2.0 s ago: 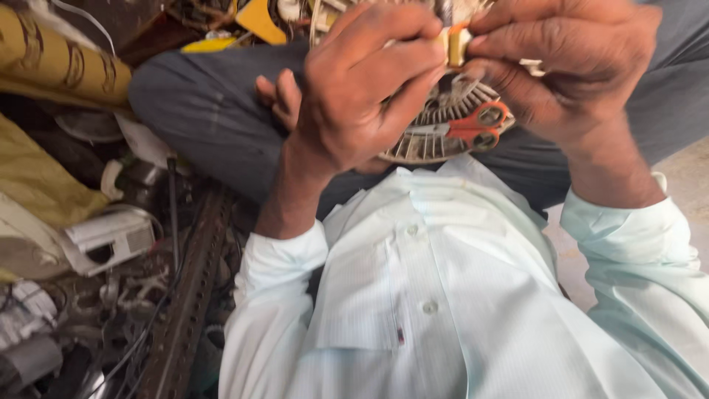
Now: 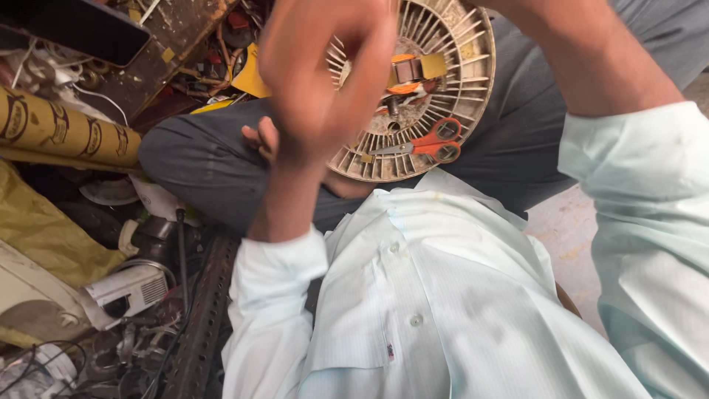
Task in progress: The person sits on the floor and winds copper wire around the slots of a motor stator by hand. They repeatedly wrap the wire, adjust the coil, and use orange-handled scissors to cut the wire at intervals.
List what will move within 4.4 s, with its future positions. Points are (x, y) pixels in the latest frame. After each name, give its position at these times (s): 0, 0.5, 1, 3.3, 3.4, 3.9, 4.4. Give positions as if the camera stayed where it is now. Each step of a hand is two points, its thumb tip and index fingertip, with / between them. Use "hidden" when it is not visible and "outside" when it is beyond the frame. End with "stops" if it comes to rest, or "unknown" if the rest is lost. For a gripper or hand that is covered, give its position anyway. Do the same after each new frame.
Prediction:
left hand: (402, 78)/(399, 69) (408, 97)/(411, 86) (374, 48)/(375, 37) (405, 36)/(397, 27) (393, 36)/(395, 24) (405, 119)/(403, 112) (335, 180)/(325, 173)

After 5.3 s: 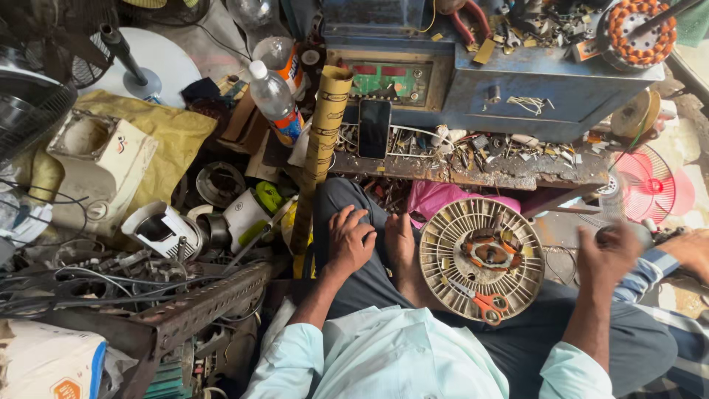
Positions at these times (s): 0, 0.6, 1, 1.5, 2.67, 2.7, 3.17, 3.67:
left hand: (374, 235)/(371, 231) (374, 236)/(372, 232) (375, 237)/(372, 233) (373, 237)/(370, 233) (391, 258)/(387, 247) (390, 255)/(386, 244) (402, 242)/(401, 232) (414, 243)/(413, 235)
right hand: (584, 230)/(617, 223) (683, 269)/(646, 230) (522, 244)/(528, 244) (522, 246)/(529, 247) (522, 254)/(530, 258) (522, 254)/(530, 255) (568, 266)/(575, 250) (575, 257)/(579, 241)

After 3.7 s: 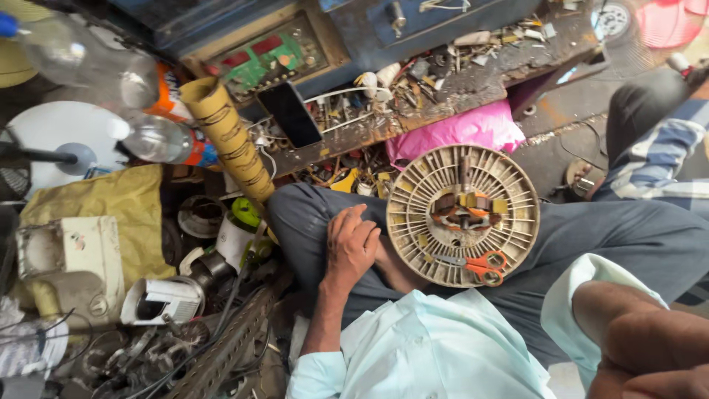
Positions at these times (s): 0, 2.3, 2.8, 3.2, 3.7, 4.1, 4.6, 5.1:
left hand: (375, 231)/(371, 223) (478, 228)/(485, 218) (474, 204)/(475, 198) (498, 190)/(490, 183) (484, 235)/(490, 230) (493, 182)/(480, 184) (488, 238)/(487, 229) (499, 185)/(485, 177)

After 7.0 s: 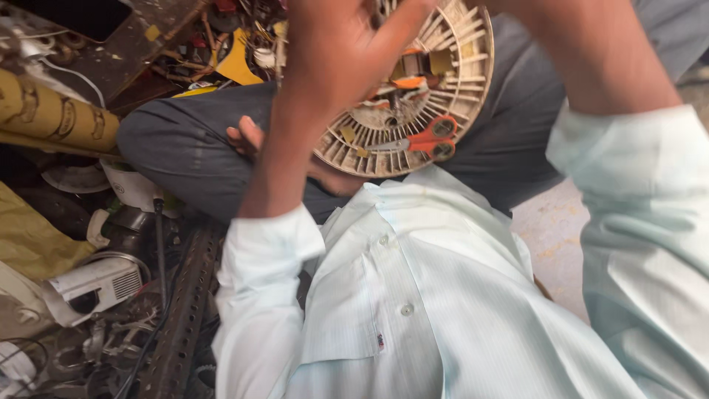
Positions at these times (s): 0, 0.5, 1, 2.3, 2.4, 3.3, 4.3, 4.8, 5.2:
left hand: (417, 7)/(396, 4) (402, 106)/(411, 98) (413, 11)/outside (399, 30)/(390, 18) (420, 16)/(411, 0) outside (413, 98)/(411, 87) (373, 106)/(355, 91) unknown

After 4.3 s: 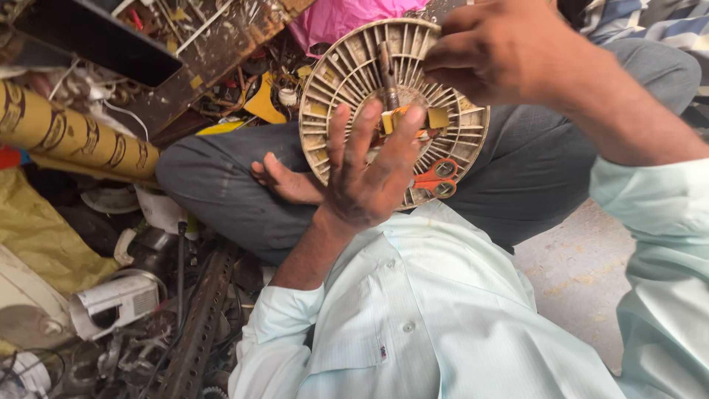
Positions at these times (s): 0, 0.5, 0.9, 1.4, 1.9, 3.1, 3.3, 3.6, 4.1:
left hand: (415, 144)/(412, 135) (378, 151)/(363, 138) unknown
right hand: (444, 80)/(432, 70) (464, 81)/(448, 52) (466, 66)/(461, 59) (515, 147)/(507, 138) (447, 53)/(444, 37) (424, 67)/(428, 51) unknown

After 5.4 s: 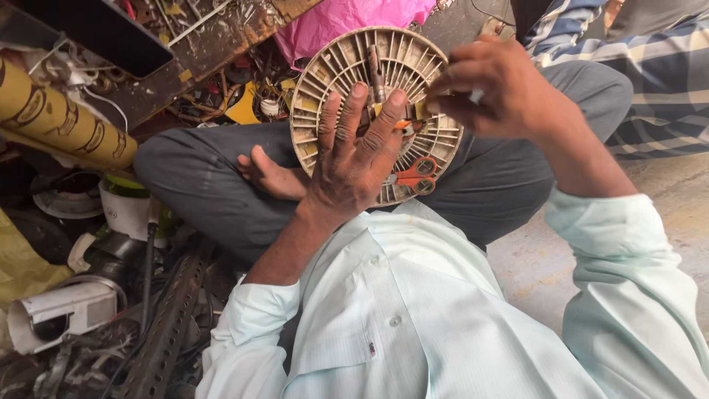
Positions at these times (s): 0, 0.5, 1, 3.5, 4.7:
orange-handled scissors: (408, 177) (412, 180) (354, 168) (412, 156) (426, 179)
motor stator with copper coils: (388, 120) (388, 120) (388, 120) hidden (412, 121)
left hand: (397, 138)/(396, 130) (391, 190)/(398, 173) (360, 186)/(365, 174) (403, 144)/(405, 135) (416, 187)/(381, 118)

